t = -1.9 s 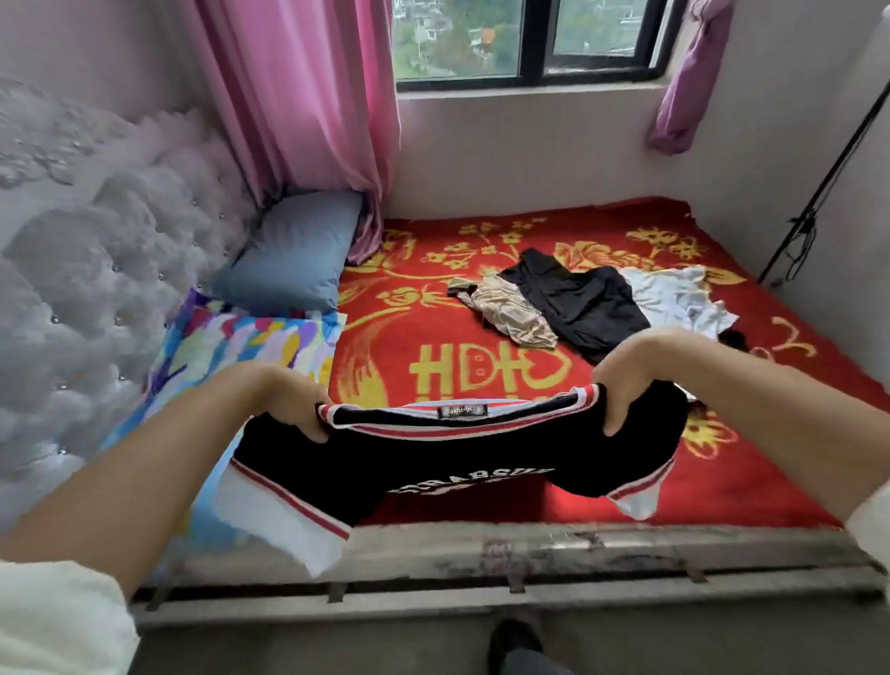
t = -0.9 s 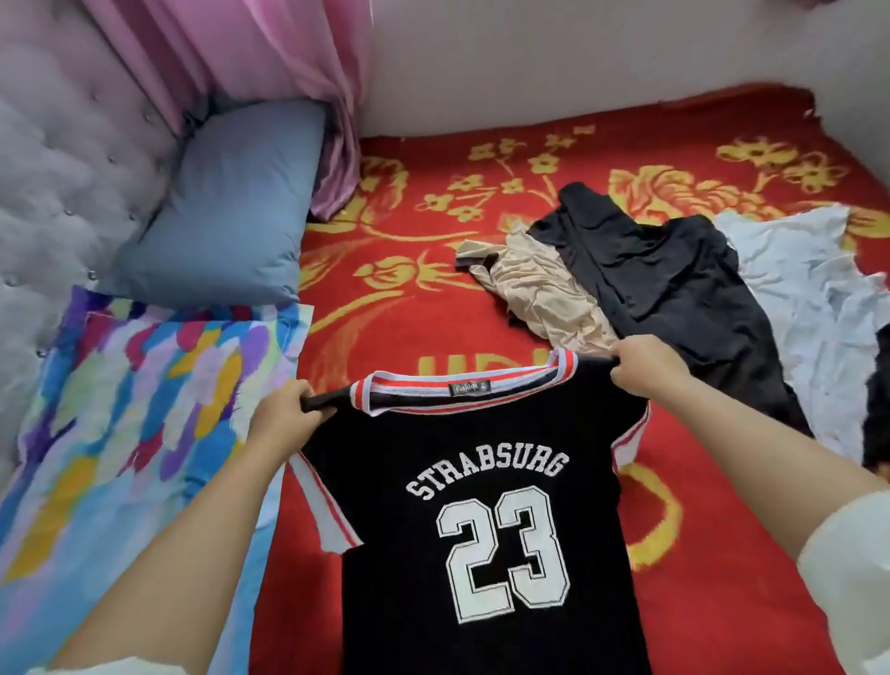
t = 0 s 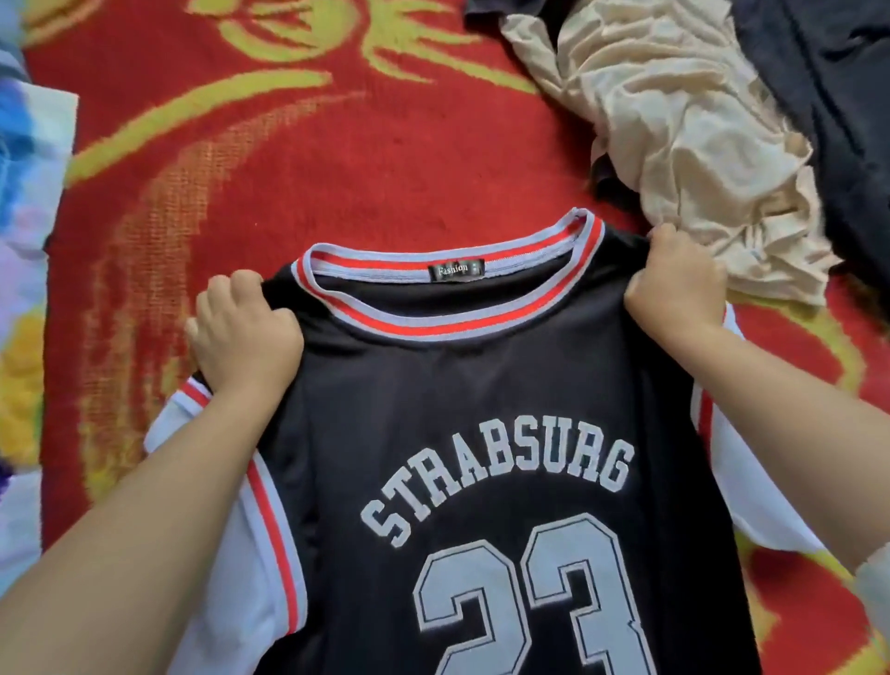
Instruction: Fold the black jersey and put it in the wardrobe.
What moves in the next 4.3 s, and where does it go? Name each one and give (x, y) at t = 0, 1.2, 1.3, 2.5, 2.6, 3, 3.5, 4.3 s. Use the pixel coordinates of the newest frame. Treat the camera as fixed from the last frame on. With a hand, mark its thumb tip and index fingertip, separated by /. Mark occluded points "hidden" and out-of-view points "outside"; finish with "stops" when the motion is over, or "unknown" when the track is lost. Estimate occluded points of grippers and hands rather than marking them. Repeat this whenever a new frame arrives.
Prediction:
black number 23 jersey: (494, 529) (471, 588) (457, 601) (416, 583) (418, 584) outside (477, 640) (433, 650)
left hand: (263, 310)/(242, 295) (88, 486)/(75, 513) (54, 492)/(46, 517) outside outside (251, 592)/(265, 490) (231, 633)/(220, 593) (190, 606)/(207, 556)
right hand: (657, 271)/(662, 245) (447, 240)/(441, 213) (391, 265)/(379, 238) (172, 472)/(207, 365) (179, 463)/(211, 362) (414, 290)/(389, 296) (408, 425)/(398, 418) (193, 333)/(172, 266)

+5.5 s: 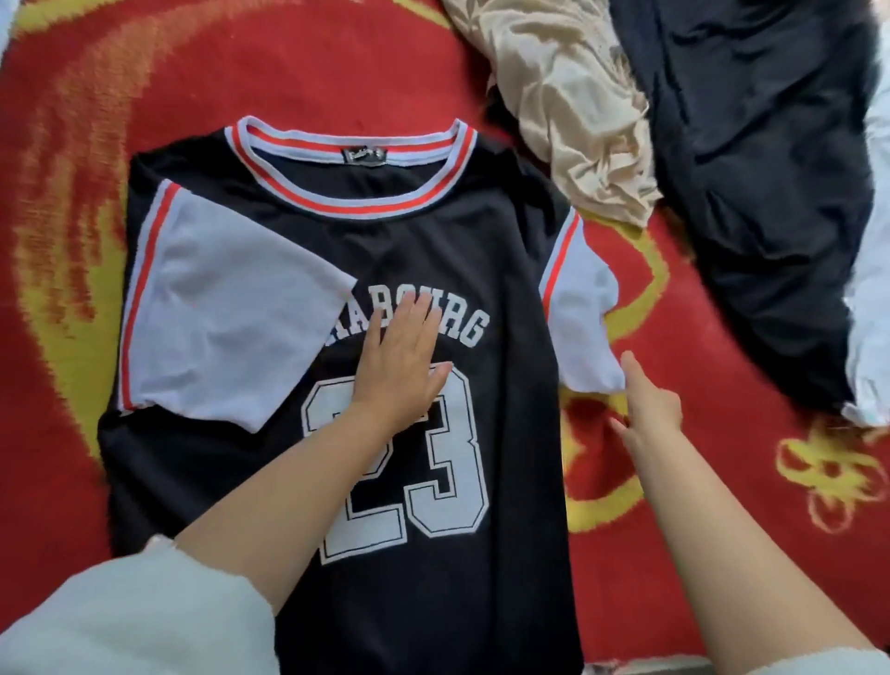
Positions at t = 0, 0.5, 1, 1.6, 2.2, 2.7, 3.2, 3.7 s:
black number 23 jersey: (355, 431) (398, 415) (431, 407) (382, 430) (392, 422) (388, 419) (383, 420) (378, 419)
left hand: (438, 373)/(415, 326) (495, 324)/(476, 273) (497, 331)/(463, 294) (393, 298)/(382, 281) (551, 204)/(515, 209) (544, 234)/(518, 235) (447, 257)/(434, 237) (385, 630)/(363, 569)
right hand: (620, 353)/(637, 388) (637, 326)/(648, 341) (684, 290)/(705, 319) (521, 337)/(535, 293) (560, 385)/(552, 346) (572, 390)/(568, 346) (591, 453)/(595, 440) (565, 655)/(573, 637)

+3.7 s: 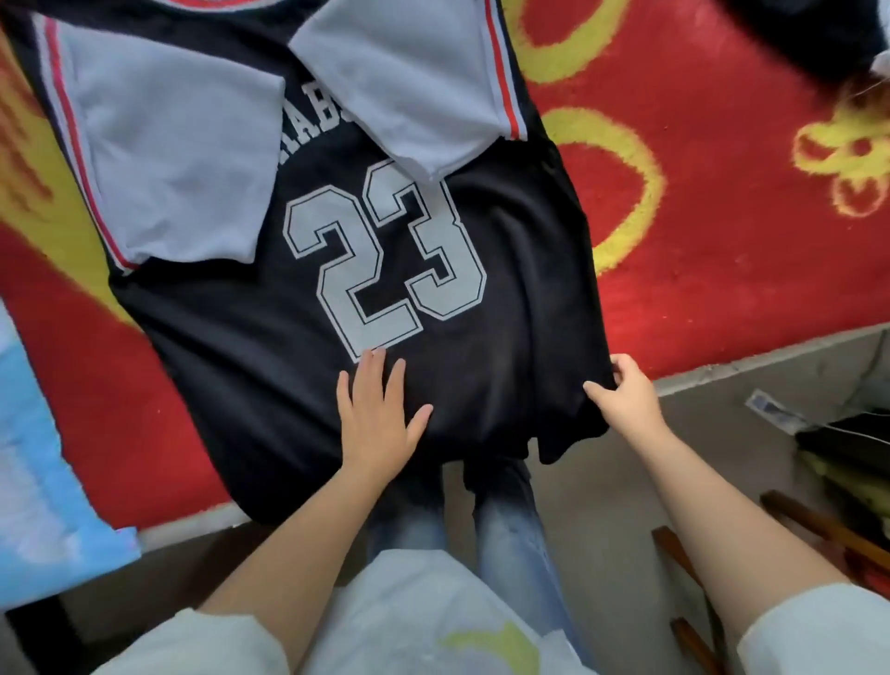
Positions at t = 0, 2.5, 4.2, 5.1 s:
black number 23 jersey: (369, 250) (385, 369) (383, 245) (365, 237)
right hand: (587, 386)/(592, 372) (683, 545)/(685, 522) outside outside

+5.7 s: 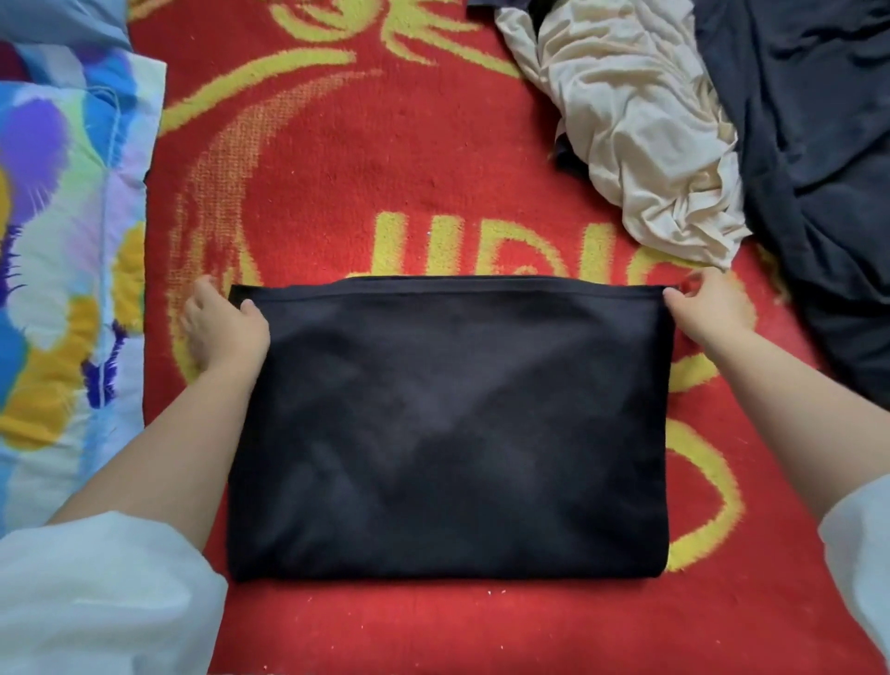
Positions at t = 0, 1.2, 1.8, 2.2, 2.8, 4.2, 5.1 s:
black number 23 jersey: (449, 429) (538, 448) (558, 496) (418, 459) (344, 415) (311, 591) (345, 516)
left hand: (241, 299)/(198, 276) (653, 345)/(688, 348) (599, 332)/(610, 327) (390, 322)/(420, 316) (205, 375)/(261, 340) outside (267, 441)/(264, 433)
right hand: (670, 286)/(684, 280) (631, 560)/(622, 548) (661, 648)/(665, 601) (404, 626)/(456, 650) (261, 643)/(263, 611) outside (429, 459)/(414, 438)

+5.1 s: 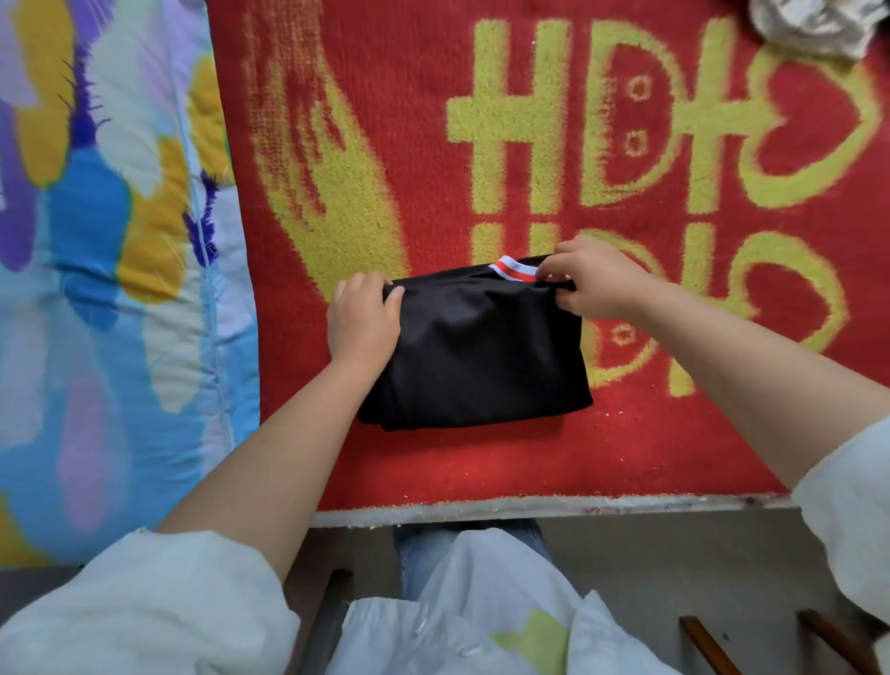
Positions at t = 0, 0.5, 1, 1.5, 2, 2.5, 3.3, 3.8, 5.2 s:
black number 23 jersey: (476, 348) (470, 340) (463, 338) (463, 340) (464, 340) (411, 347) (405, 357) (418, 393) hidden
left hand: (393, 280)/(381, 279) (358, 276)/(346, 286) (439, 343)/(429, 296) (461, 342)/(437, 296) (467, 331)/(445, 280) (347, 339)/(362, 318) (384, 393)/(367, 357) (426, 422)/(389, 387) unknown
right hand: (557, 283)/(533, 271) (558, 249)/(561, 256) (499, 355)/(487, 315) (540, 340)/(561, 299) (533, 352)/(536, 332) (424, 380)/(399, 356) (406, 314)/(383, 295) (405, 335)/(409, 333) unknown

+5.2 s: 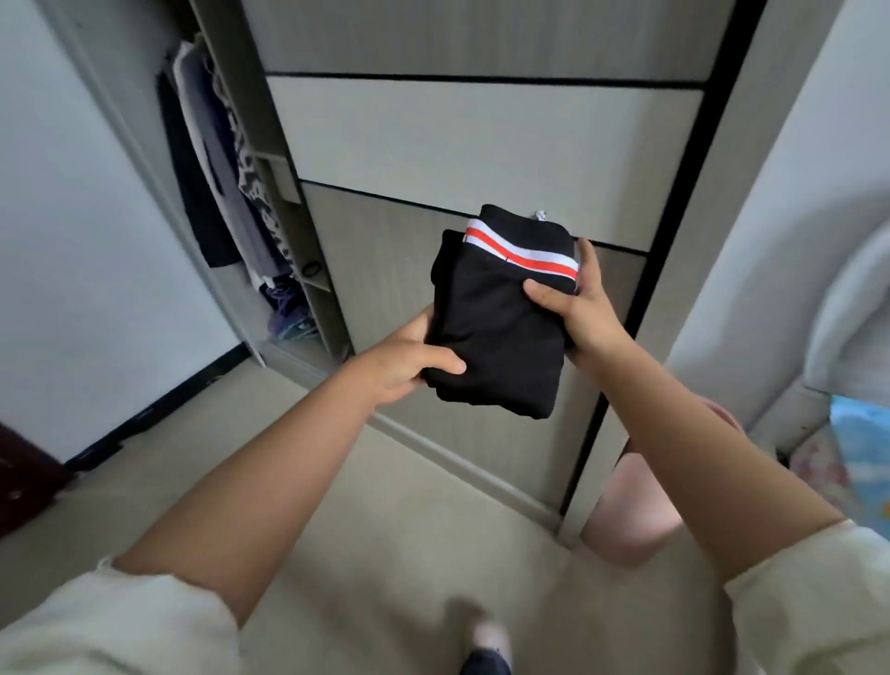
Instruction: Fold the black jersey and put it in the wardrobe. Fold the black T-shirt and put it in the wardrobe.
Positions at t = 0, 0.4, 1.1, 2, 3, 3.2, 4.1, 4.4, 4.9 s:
black number 23 jersey: (503, 315) (326, 168) (186, 99) (288, 57) (366, 98) (365, 96) hidden hidden hidden
left hand: (460, 374)/(477, 308) (307, 196)/(314, 165) (169, 107)/(179, 94) (275, 53)/(286, 50) (323, 82)/(333, 74) (319, 84)/(329, 80) (191, 209)/(209, 217) (49, 358)/(77, 368) outside/(6, 665)
right hand: (511, 288)/(561, 241) (329, 134)/(376, 112) (198, 80)/(206, 69) (284, 65)/(312, 76) (368, 90)/(383, 82) (360, 100)/(373, 90) (121, 235)/(141, 243) outside outside

